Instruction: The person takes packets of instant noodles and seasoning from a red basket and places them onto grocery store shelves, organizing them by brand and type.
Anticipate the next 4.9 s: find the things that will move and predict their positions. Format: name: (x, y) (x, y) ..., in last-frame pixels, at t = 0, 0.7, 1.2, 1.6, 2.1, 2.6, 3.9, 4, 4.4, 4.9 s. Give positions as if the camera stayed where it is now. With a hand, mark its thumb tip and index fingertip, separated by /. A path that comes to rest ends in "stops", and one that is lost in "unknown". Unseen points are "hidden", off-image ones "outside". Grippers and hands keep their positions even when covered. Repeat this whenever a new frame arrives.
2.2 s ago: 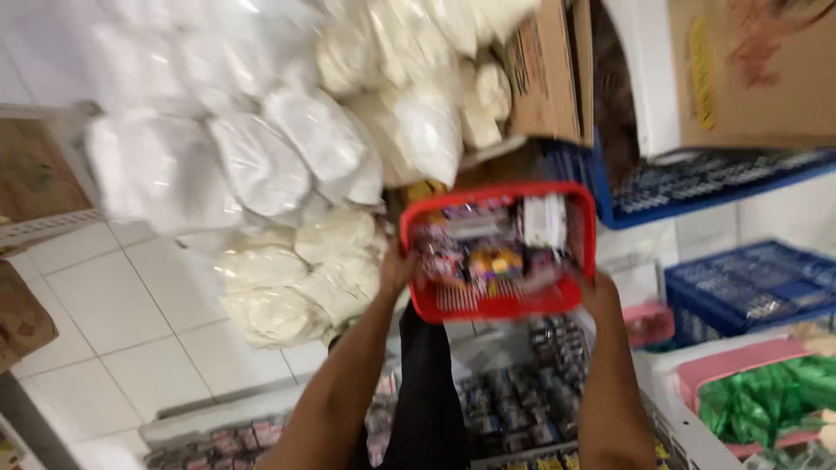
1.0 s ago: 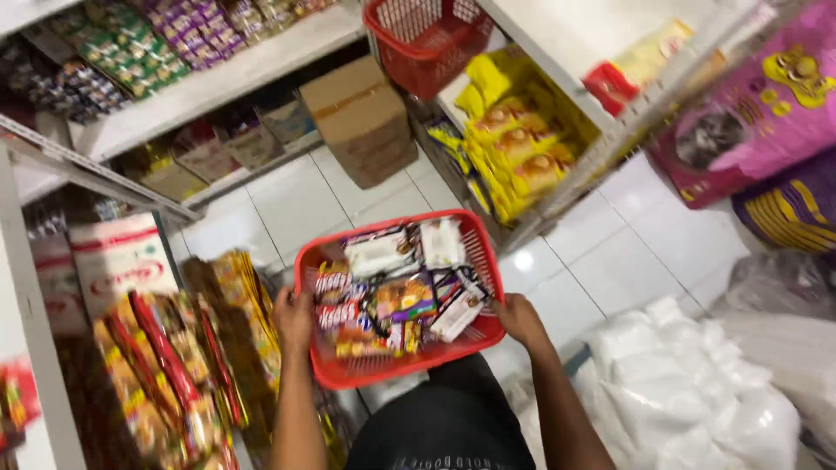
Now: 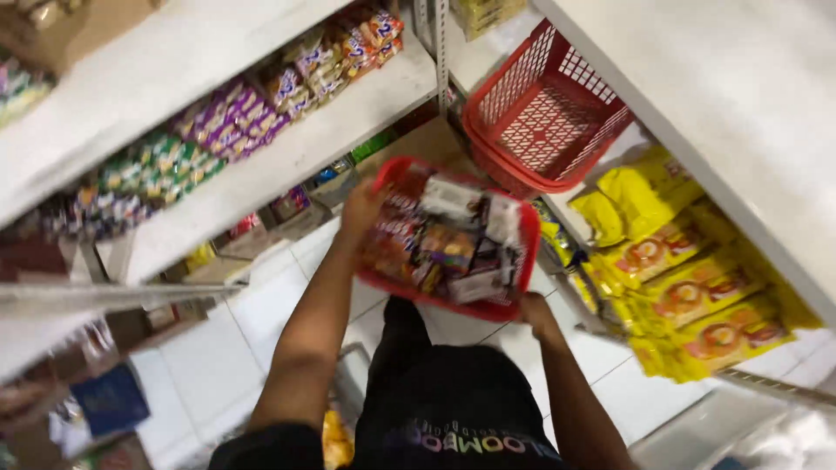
red plastic basket of noodle packets: (447, 239) (414, 158) stops
red and dark brown noodle packet: (396, 239) (380, 160) (377, 152) (378, 131) (223, 114) (71, 28) hidden hidden hidden hidden
purple and black noodle packet: (448, 247) (407, 171) (406, 170) hidden hidden hidden (411, 171) (413, 178) stops
left hand: (387, 187)/(383, 183) (382, 132)/(380, 107) (388, 155)/(390, 153) (356, 129)/(358, 120) (208, 117)/(146, 94) (76, 80)/(32, 42) (412, 177)/(401, 162) (413, 181)/(404, 171) (420, 141)/(404, 112) (403, 184)/(418, 164)
right hand: (511, 288)/(505, 298) (445, 227)/(440, 242) (459, 217)/(474, 209) (409, 169)/(413, 129) (232, 96)/(232, 85) (102, 65)/(76, 12) (425, 217)/(427, 216) (434, 217)/(436, 215) (461, 208)/(462, 207) (441, 212)/(438, 212)

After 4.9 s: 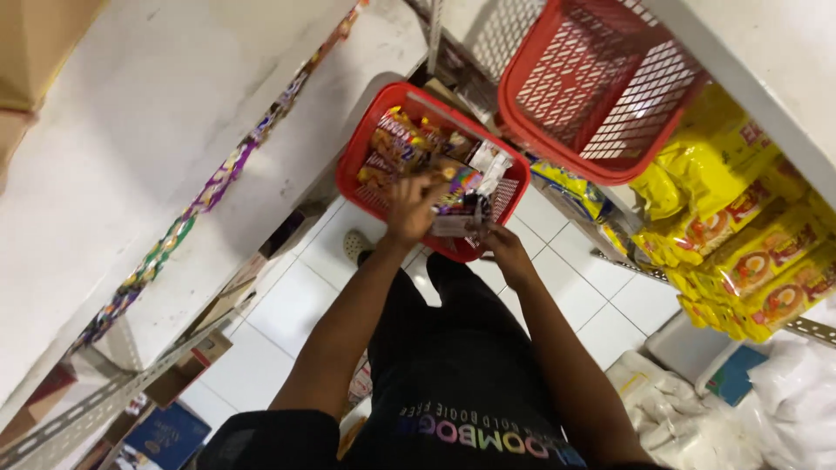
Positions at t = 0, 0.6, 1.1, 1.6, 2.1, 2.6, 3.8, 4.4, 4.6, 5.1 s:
yellow Sukses noodle packet: (400, 137) (389, 131) (390, 135) outside outside outside stops
yellow Sukses noodle packet: hidden hidden hidden hidden hidden (404, 142) (389, 174) (344, 113) outside outside
left hand: (432, 208)/(446, 184) (362, 241)/(359, 210) (344, 235)/(339, 210) (390, 64)/outside (374, 4)/outside (382, 162)/(388, 147) (370, 165)/(378, 158) (318, 124)/(283, 63) (282, 36)/outside outside
right hand: (487, 235)/(480, 232) (394, 156)/(412, 132) (414, 147)/(424, 133) outside outside (433, 215)/(429, 214) (435, 226)/(445, 203) (371, 129)/(372, 101) (323, 32)/(324, 9) (375, 30)/(373, 29)

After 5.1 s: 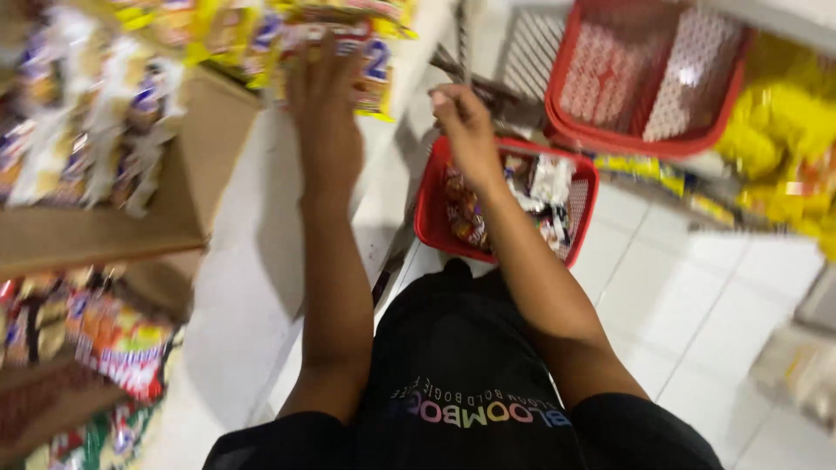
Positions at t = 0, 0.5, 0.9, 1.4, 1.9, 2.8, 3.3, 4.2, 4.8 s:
yellow Sukses noodle packet: hidden hidden hidden (459, 170) (477, 122) outside outside stops
yellow Sukses noodle packet: hidden hidden hidden hidden hidden hidden hidden (484, 160) (480, 192)
left hand: (338, 91)/(353, 46) (472, 161)/(476, 154) (448, 204)/(446, 201) (456, 218)/(456, 212) (475, 169)/(436, 139) (371, 76)/(277, 32) (471, 182)/(465, 169) (480, 168)/(481, 163) (443, 181)/(437, 166)
right hand: (438, 97)/(435, 97) (474, 181)/(482, 172) (446, 191)/(469, 175) (464, 175)/(467, 166) (545, 133)/(526, 108) outside (514, 186)/(509, 194) (542, 211)/(535, 206) (508, 204)/(505, 171)

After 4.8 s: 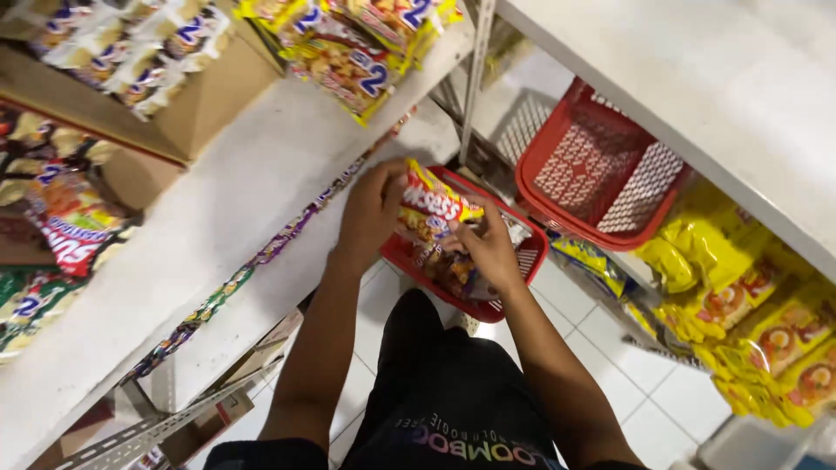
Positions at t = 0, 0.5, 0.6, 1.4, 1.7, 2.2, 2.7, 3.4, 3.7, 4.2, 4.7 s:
yellow Sukses noodle packet: (435, 209) (334, 53) (337, 50) (333, 63) (333, 63) (333, 63) (333, 63) hidden hidden hidden hidden
purple and black noodle packet: (456, 272) (456, 272) (456, 272) (456, 272) (466, 269) (447, 257) (302, 322) (273, 386) (276, 361) (236, 356) (177, 402)
left hand: (403, 179)/(403, 167) (355, 94)/(314, 28) (353, 97)/(313, 30) (421, 212)/(419, 199) (462, 276)/(460, 240) (441, 271)/(428, 245) (282, 350)/(278, 328) (273, 413)/(268, 383) (276, 393)/(273, 373) (243, 382)/(230, 369) (185, 408)/(165, 399)
right hand: (453, 226)/(461, 201) (378, 66)/(391, 64) (378, 64)/(393, 60) (497, 278)/(498, 277) (469, 266)/(469, 249) (460, 266)/(461, 260) (329, 336)/(326, 328) (287, 397)/(295, 372) (305, 370)/(306, 355) (254, 361)/(257, 362) (162, 395)/(170, 386)

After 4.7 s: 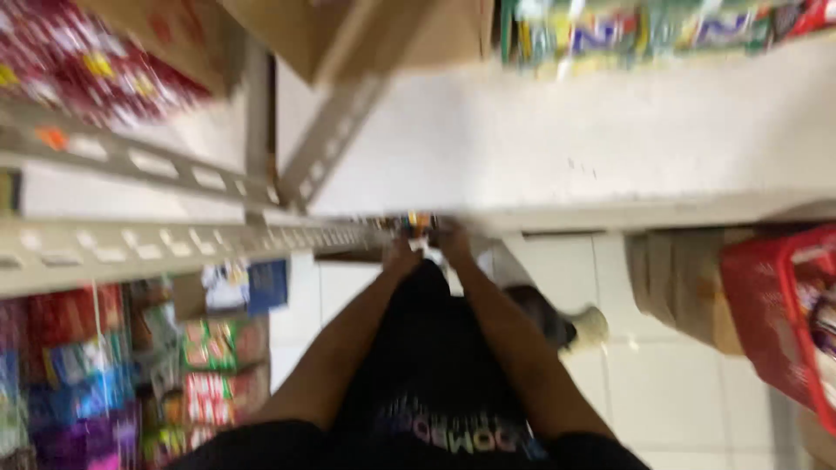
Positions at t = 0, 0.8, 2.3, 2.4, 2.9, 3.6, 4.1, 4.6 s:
purple and black noodle packet: hidden hidden (705, 288) (631, 266) (467, 220) (469, 212) stops
left hand: (426, 236)/(408, 211) (544, 285)/(539, 268) (659, 284)/(651, 250) (595, 289)/(578, 266) (468, 225)/(456, 208) (441, 221)/(409, 211) (694, 323)/(703, 317) outside
right hand: (427, 211)/(432, 206) (740, 362)/(725, 346) (731, 302)/(714, 285) (647, 276)/(640, 260) (474, 220)/(486, 209) (557, 264)/(548, 254) outside/(818, 358) outside

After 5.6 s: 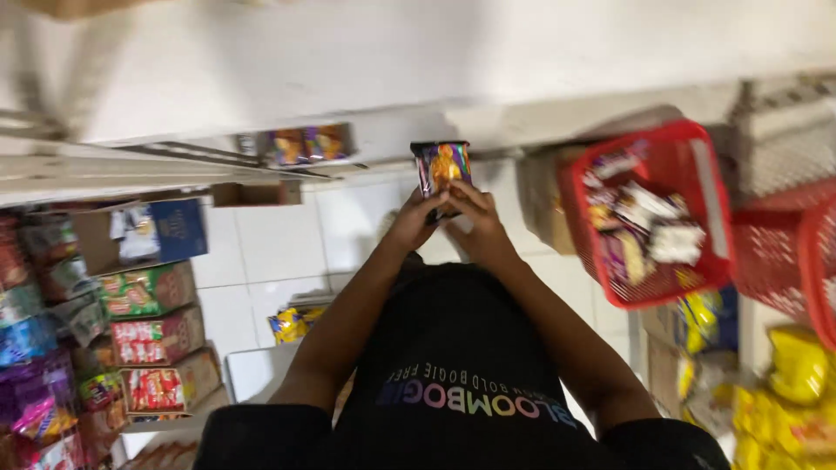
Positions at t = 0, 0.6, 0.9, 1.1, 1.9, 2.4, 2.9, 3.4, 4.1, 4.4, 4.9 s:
purple and black noodle packet: (443, 170) (316, 171) (307, 154) (312, 153) (313, 136) stops
purple and black noodle packet: (645, 209) (645, 209) (645, 209) (645, 209) (645, 209) (652, 214) (631, 218) (435, 199) (273, 147) (277, 146) (280, 152)
left hand: (443, 199)/(450, 184) (316, 186)/(305, 168) (330, 164)/(311, 135) (329, 177)/(302, 145) (570, 238)/(577, 233) (636, 210)/(673, 189) (615, 233)/(609, 206) (416, 209)/(420, 208) (275, 159)/(264, 146) (279, 143)/(263, 132) (382, 184)/(375, 172)
right hand: (446, 226)/(449, 194) (325, 181)/(333, 172) (313, 124)/(320, 122) (332, 148)/(337, 151) (636, 268)/(628, 262) (661, 293)/(645, 289) (632, 261)/(623, 250) (446, 202)/(443, 191) (280, 162)/(283, 138) (315, 166)/(317, 154) (485, 201)/(481, 196)

